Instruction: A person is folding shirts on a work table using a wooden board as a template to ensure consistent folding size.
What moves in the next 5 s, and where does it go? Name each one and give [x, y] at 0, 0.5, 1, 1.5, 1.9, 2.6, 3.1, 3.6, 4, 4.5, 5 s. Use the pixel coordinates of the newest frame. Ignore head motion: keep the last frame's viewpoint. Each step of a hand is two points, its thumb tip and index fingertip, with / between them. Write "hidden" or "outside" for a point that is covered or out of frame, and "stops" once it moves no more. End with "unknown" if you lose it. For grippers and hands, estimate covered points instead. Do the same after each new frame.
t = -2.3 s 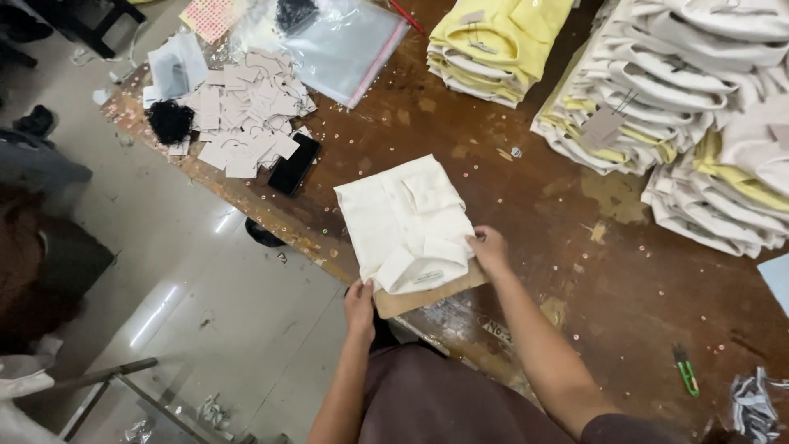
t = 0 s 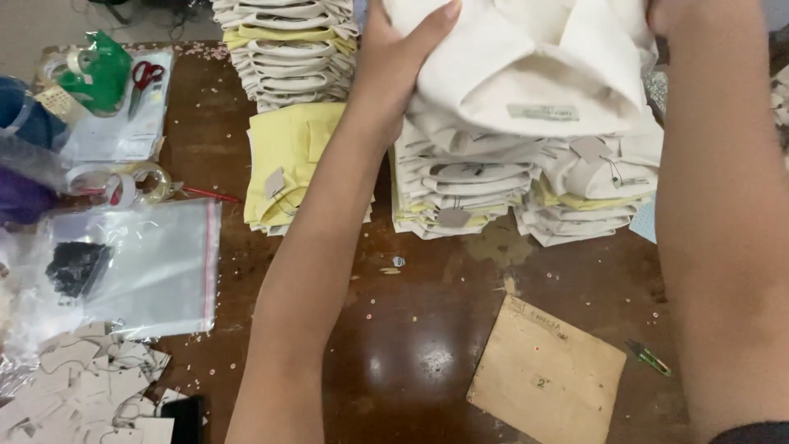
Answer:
folded cream shirt: [524, 55] [499, 54] [499, 54] hidden hidden hidden hidden hidden hidden hidden hidden
wooden folding board: [546, 374] [546, 374] [546, 374] [546, 374] [546, 374] [546, 374] [546, 374] [546, 374] [546, 374] [546, 374] [602, 357]
cream long-sleeved shirt: hidden hidden hidden outside outside outside outside outside [467, 385] [422, 393] [422, 393]
left hand: [453, 10]/outside [404, 117]/[390, 109] outside outside outside outside outside outside outside [326, 386]/[321, 358] [405, 374]/[406, 346]
right hand: [633, 2]/outside [604, 56]/[582, 79] outside outside outside outside outside outside [351, 355]/[346, 330] [466, 378]/[486, 359] [608, 399]/[604, 398]

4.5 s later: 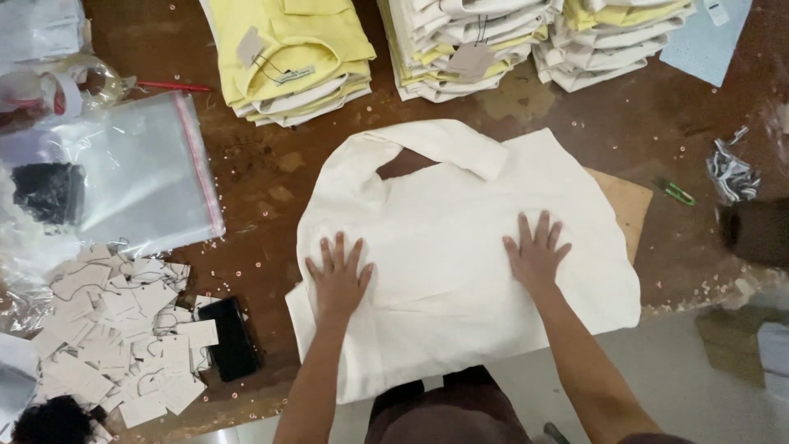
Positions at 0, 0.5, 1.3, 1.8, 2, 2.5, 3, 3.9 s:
wooden folding board: [624, 210] [633, 201] [675, 162] [346, 276] [299, 280] stops
cream long-sleeved shirt: [462, 265] [462, 265] [462, 265] [462, 265] [462, 265] [481, 278] [467, 229] [472, 230]
left hand: [370, 265]/[360, 240] [444, 244]/[441, 217] [410, 288]/[409, 272] [286, 343]/[271, 325] [290, 371]/[269, 357] outside/[383, 428] [330, 282]/[306, 268] [403, 294]/[403, 289]
right hand: [506, 237]/[522, 217] [639, 237]/[634, 237] [700, 206]/[708, 196] [390, 279]/[406, 251] [462, 324]/[455, 302] [574, 378]/[547, 355] [562, 263]/[575, 250] [462, 171]/[450, 143]

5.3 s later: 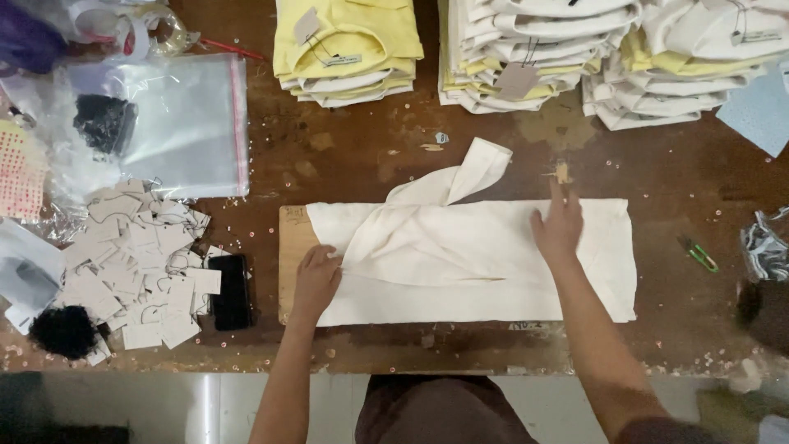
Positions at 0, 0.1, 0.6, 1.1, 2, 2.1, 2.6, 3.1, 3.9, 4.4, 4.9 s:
wooden folding board: [296, 247] [296, 247] [296, 247] [296, 247] [296, 247] [296, 247] [296, 247] [296, 247] [427, 310] [456, 276] [562, 232]
cream long-sleeved shirt: [469, 259] [470, 258] [454, 272] [464, 264] [445, 250] [442, 251] [420, 253] [386, 264] [370, 263] [373, 258] [369, 245]
left hand: [337, 270]/[342, 262] [339, 271]/[342, 261] [333, 272]/[336, 280] [348, 300]/[332, 273] [622, 328]/[618, 297] [615, 321]/[618, 297] [535, 323]/[521, 311] [343, 340]/[352, 327] [338, 371]/[341, 366] [377, 338]/[362, 335] [377, 326]/[381, 333]
right hand: [539, 212]/[554, 181] [496, 163]/[523, 143] [431, 421]/[420, 412] [354, 236]/[360, 211] [603, 229]/[609, 215] [596, 222]/[590, 214] [573, 279]/[549, 274] [318, 282]/[320, 275] [354, 248]/[345, 237] [444, 321]/[443, 317] [599, 282]/[640, 277]

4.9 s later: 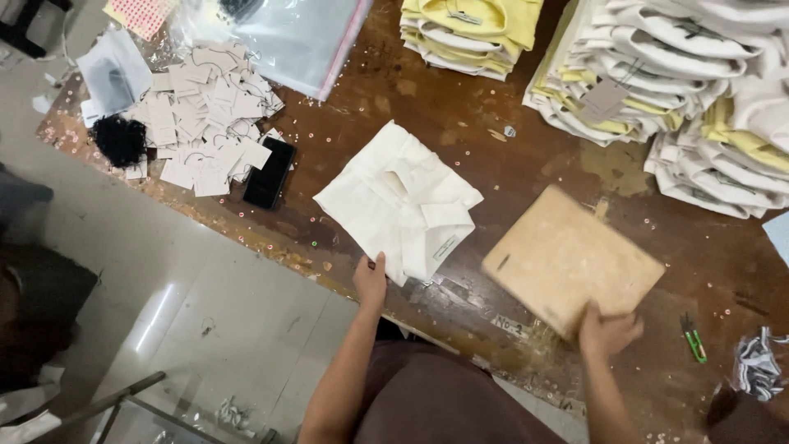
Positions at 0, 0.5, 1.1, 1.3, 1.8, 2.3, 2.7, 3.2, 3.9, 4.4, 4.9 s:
wooden folding board: [573, 263] [572, 213] stops
cream long-sleeved shirt: [397, 201] [388, 182] [388, 182] [388, 182] [388, 182] [381, 166] [381, 163] [377, 175] [373, 176] [367, 173] [367, 173]
paper hang tag: hidden hidden hidden hidden [218, 102] [342, 185] [439, 251] [386, 259] [390, 257] [388, 257] [385, 250]
left hand: [379, 256]/[378, 266] [251, 175]/[245, 172] [258, 113]/[252, 88] [254, 116]/[247, 91] [229, 101]/[221, 99] [354, 228]/[356, 216] [377, 223]/[380, 217] [378, 228]/[383, 227] [369, 200]/[369, 191] [386, 242]/[398, 218] [381, 219]/[387, 199]
right hand: [592, 304]/[631, 315] [322, 197]/[333, 173] [315, 164]/[329, 144] [319, 166]/[332, 146] [332, 185]/[343, 167] [420, 218]/[415, 226] [400, 240]/[403, 231] [385, 239]/[384, 235] [401, 256]/[396, 239] [400, 234]/[395, 235] [401, 221]/[400, 216]

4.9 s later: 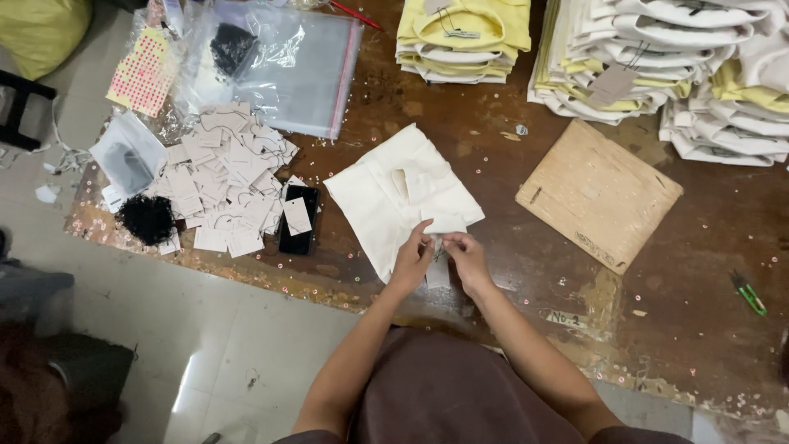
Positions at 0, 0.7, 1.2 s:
left hand: [429, 243]/[430, 222] [438, 245]/[434, 231] [397, 231]/[397, 216]
right hand: [445, 240]/[443, 236] [440, 250]/[439, 245] [451, 227]/[443, 209]

